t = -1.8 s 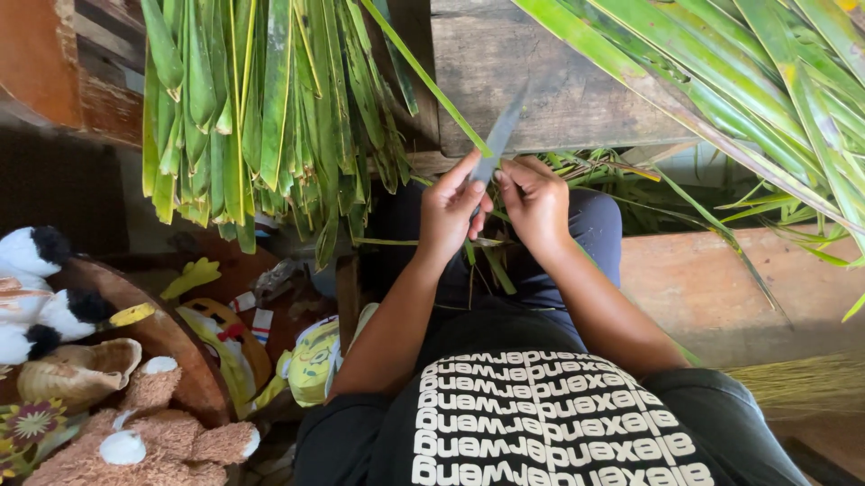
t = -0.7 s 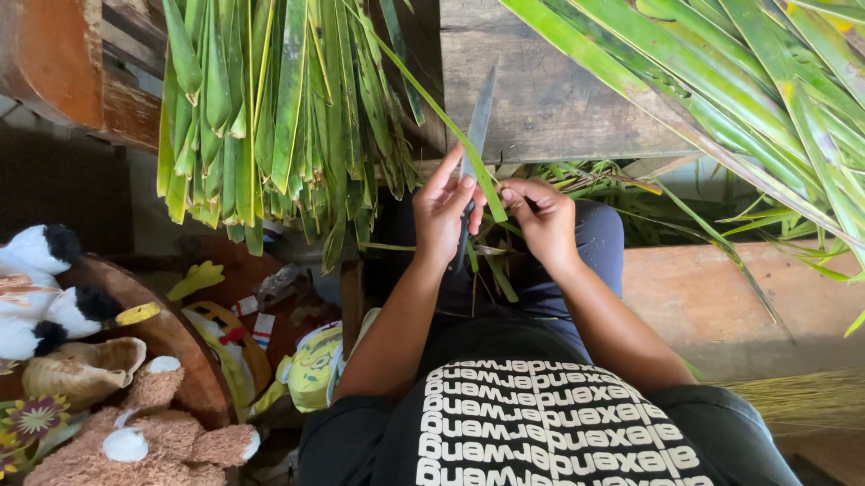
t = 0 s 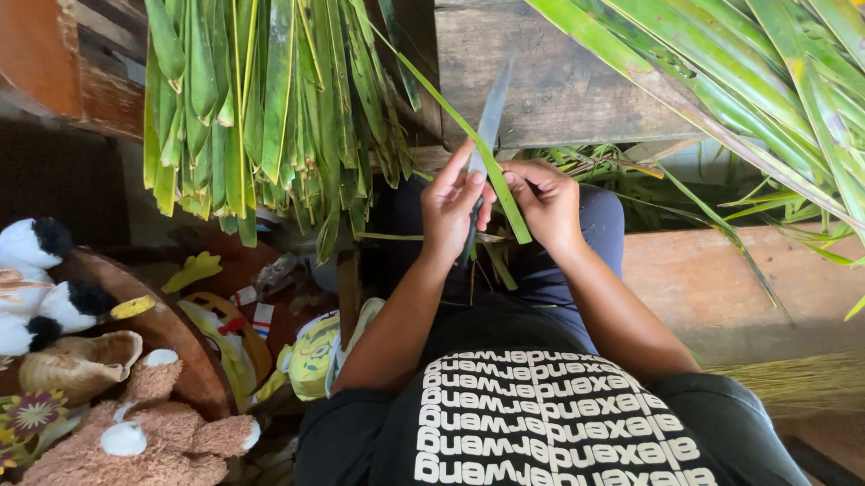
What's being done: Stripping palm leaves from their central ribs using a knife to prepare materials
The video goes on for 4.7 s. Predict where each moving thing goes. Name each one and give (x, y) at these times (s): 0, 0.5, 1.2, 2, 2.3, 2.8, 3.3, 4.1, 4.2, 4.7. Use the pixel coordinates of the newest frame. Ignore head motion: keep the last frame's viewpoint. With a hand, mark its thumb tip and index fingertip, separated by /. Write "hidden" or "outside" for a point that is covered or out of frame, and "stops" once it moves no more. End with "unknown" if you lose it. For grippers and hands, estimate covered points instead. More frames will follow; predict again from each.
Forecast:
black-handled knife: (477, 162) (493, 167) (475, 158) (459, 154) (471, 150) (505, 178) (463, 160) (449, 158) (443, 153) (485, 179)
palm leaflet with thin central rib: (484, 153) (495, 154) (483, 151) (500, 150) (501, 163) (497, 164) (487, 169) (479, 167) (474, 164) (481, 154)
left hand: (480, 176)/(468, 137) (495, 185)/(483, 146) (478, 171)/(465, 131) (462, 162)/(438, 120) (470, 165)/(458, 125) (505, 193)/(501, 157) (466, 170)/(450, 123) (453, 170)/(449, 137) (447, 167)/(440, 129) (484, 192)/(484, 146)
right hand: (508, 175)/(497, 170) (510, 168)/(501, 165) (502, 169)/(494, 163) (516, 166)/(510, 159) (510, 181)/(506, 174) (513, 189)/(510, 189) (511, 204)/(507, 199) (516, 198)/(516, 208) (516, 201)/(516, 209) (509, 183)/(507, 188)

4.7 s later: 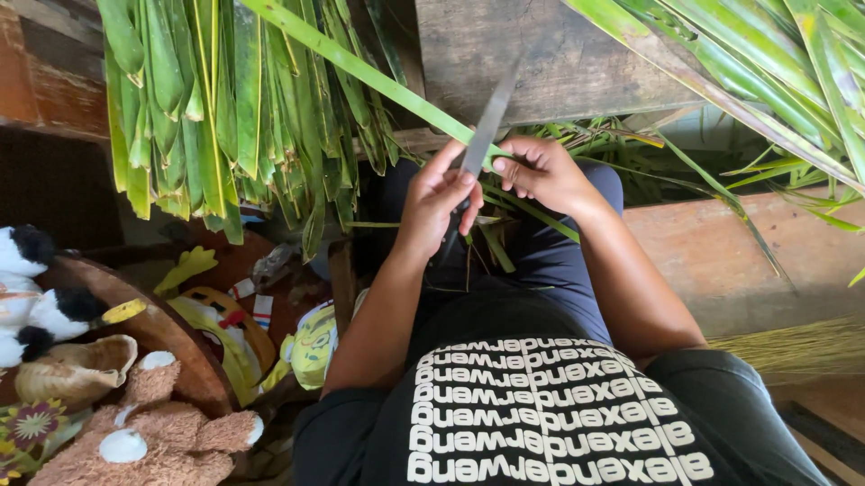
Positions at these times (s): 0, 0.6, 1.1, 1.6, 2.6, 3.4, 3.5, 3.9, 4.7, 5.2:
black-handled knife: (472, 162) (482, 169) (481, 161) (476, 155) (466, 164) (444, 141) (452, 143) (443, 143) (444, 148) (461, 155)
left hand: (471, 176)/(469, 128) (476, 185)/(473, 139) (474, 173)/(473, 136) (472, 170)/(466, 128) (463, 167)/(463, 129) (445, 159)/(427, 120) (454, 163)/(437, 124) (445, 161)/(427, 123) (448, 164)/(428, 117) (462, 176)/(441, 127)
right hand: (498, 165)/(496, 170) (496, 155)/(505, 173) (500, 154)/(497, 150) (489, 156)/(485, 153) (493, 157)/(490, 159) (480, 154)/(462, 143) (470, 157)/(454, 146) (475, 160)/(465, 154) (486, 162)/(480, 165) (488, 151)/(483, 158)

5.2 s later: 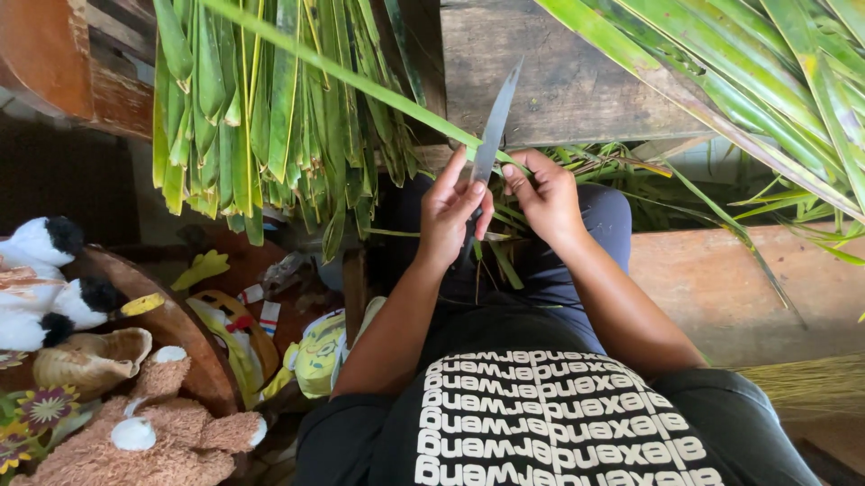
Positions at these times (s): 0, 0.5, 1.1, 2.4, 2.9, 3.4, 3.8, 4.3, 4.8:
black-handled knife: (481, 167) (428, 143) (446, 151) (480, 162) (458, 153) (466, 160) (475, 165) (429, 137) (490, 182)
palm leaflet with thin central rib: (473, 143) (464, 152) (469, 156) (479, 157) (468, 161) (467, 157) (488, 159) (487, 176) (650, 184)
left hand: (480, 187)/(463, 140) (429, 162)/(410, 124) (448, 165)/(430, 125) (481, 184)/(466, 147) (459, 174)/(443, 135) (470, 177)/(455, 140) (477, 179)/(453, 129) (434, 161)/(398, 110) (487, 197)/(450, 145)
right hand: (507, 165)/(502, 171) (519, 180)/(510, 177) (499, 181)/(486, 170) (496, 172)/(485, 166) (504, 189)/(496, 185) (493, 180)/(483, 175) (506, 171)/(497, 169) (507, 193)/(504, 190) (566, 155)/(556, 149)

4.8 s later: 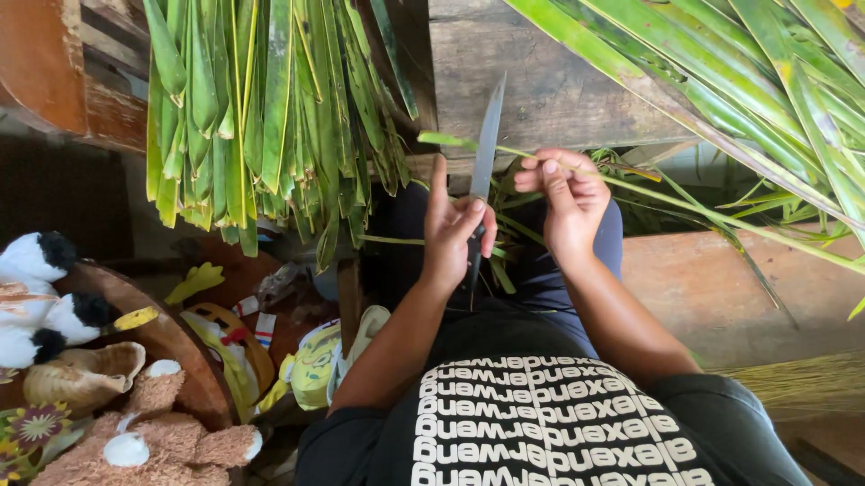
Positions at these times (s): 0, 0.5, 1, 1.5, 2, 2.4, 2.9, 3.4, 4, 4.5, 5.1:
black-handled knife: (480, 189) (493, 177) (510, 191) (493, 188) (473, 170) (453, 159) (451, 159) (504, 190) (458, 160) (456, 169) (440, 164)
palm leaflet with thin central rib: (635, 189) (596, 239) (584, 239) (575, 239) (585, 253) (591, 255) (612, 247) (589, 231) (591, 255) (583, 258) (605, 270)
left hand: (477, 204)/(440, 154) (492, 189)/(490, 151) (505, 207)/(500, 160) (488, 202)/(485, 160) (473, 185)/(435, 128) (453, 177)/(439, 135) (451, 174)/(443, 132) (499, 204)/(494, 148) (457, 178)/(444, 139) (456, 181)/(414, 129) (442, 175)/(422, 139)
right hand: (553, 162)/(543, 155) (548, 203)/(522, 213) (518, 189)/(512, 196) (514, 196)/(501, 192) (515, 198)/(505, 193) (517, 197)/(508, 195) (537, 186)/(527, 183) (528, 193)/(516, 188) (514, 193)/(506, 191) (506, 196)/(496, 191) (510, 198)/(499, 194)

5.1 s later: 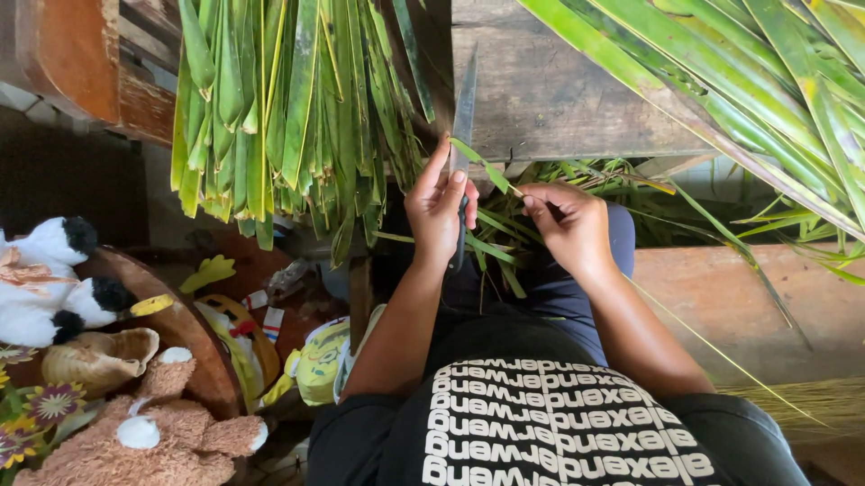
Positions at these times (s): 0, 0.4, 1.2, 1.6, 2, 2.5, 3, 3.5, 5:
black-handled knife: (459, 162) (461, 162) (468, 168) (521, 195) (504, 186) (442, 150) (498, 184) (463, 164) (529, 205)
palm leaflet with thin central rib: (622, 274) (629, 272) (636, 260) (603, 247) (616, 259) (623, 263) (608, 257) (615, 267) (549, 194)
left hand: (461, 174)/(443, 137) (461, 172)/(442, 139) (467, 180)/(423, 129) (513, 207)/(513, 159) (500, 195)/(492, 145) (438, 165)/(427, 130) (496, 192)/(490, 150) (459, 172)/(449, 135) (525, 216)/(524, 169)
right hand: (529, 198)/(517, 194) (530, 200)/(516, 198) (569, 180)/(557, 176) (534, 196)/(529, 195) (534, 197)/(529, 193) (542, 198)/(537, 199) (537, 193)/(531, 190) (540, 198)/(532, 193) (541, 195)/(536, 200)

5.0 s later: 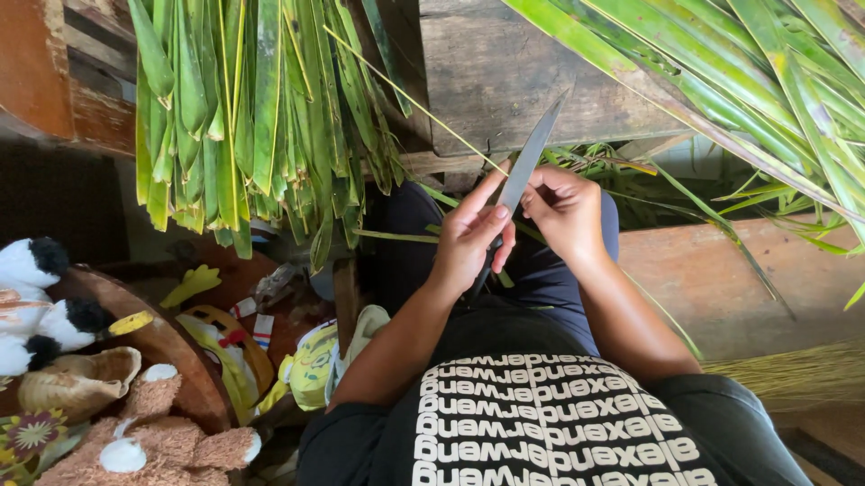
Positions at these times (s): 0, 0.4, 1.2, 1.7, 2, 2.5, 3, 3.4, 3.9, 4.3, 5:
black-handled knife: (508, 198) (482, 185) (483, 187) (495, 190) (465, 181) (434, 163) (406, 155) (354, 151) (438, 248) (486, 190) (485, 184)
palm leaflet with thin central rib: (527, 186) (530, 192) (530, 197) (537, 198) (542, 206) (563, 222) (582, 239) (626, 237) (573, 152) (443, 133) (474, 166)
left hand: (504, 210)/(500, 162) (478, 193)/(471, 151) (481, 197)/(473, 153) (491, 201)/(485, 159) (465, 189)/(455, 148) (433, 172)/(417, 136) (406, 166)/(387, 133) (354, 161)/(331, 129) (428, 255)/(457, 222) (484, 204)/(485, 225) (482, 193)/(478, 154)
right hand: (520, 187)/(515, 193) (514, 187)/(509, 186) (511, 192)/(506, 190) (514, 187)/(508, 190) (518, 193)/(511, 190) (515, 197)/(509, 195) (518, 208)/(511, 208) (537, 222)/(528, 221) (522, 189)/(519, 198) (451, 173)/(458, 173) (492, 179)/(490, 184)

